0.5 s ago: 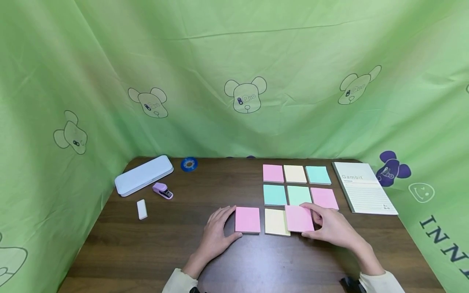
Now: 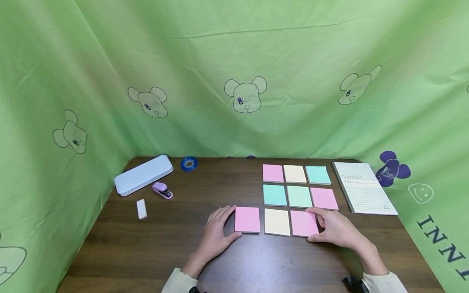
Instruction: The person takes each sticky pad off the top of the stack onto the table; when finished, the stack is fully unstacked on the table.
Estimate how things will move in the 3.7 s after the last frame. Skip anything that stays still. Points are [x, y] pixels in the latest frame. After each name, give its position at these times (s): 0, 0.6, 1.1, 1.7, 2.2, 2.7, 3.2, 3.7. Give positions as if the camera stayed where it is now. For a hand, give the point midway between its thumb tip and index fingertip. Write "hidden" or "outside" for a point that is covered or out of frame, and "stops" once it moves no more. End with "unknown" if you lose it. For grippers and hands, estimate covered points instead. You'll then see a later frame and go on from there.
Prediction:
pink sticky pad: [248, 219] [248, 219] [248, 219] [248, 219] [248, 219] [252, 208] [249, 191] [249, 194]
right hand: [310, 227] [308, 225] [286, 221] [260, 221] [256, 223] [260, 212] [256, 194] [257, 196]

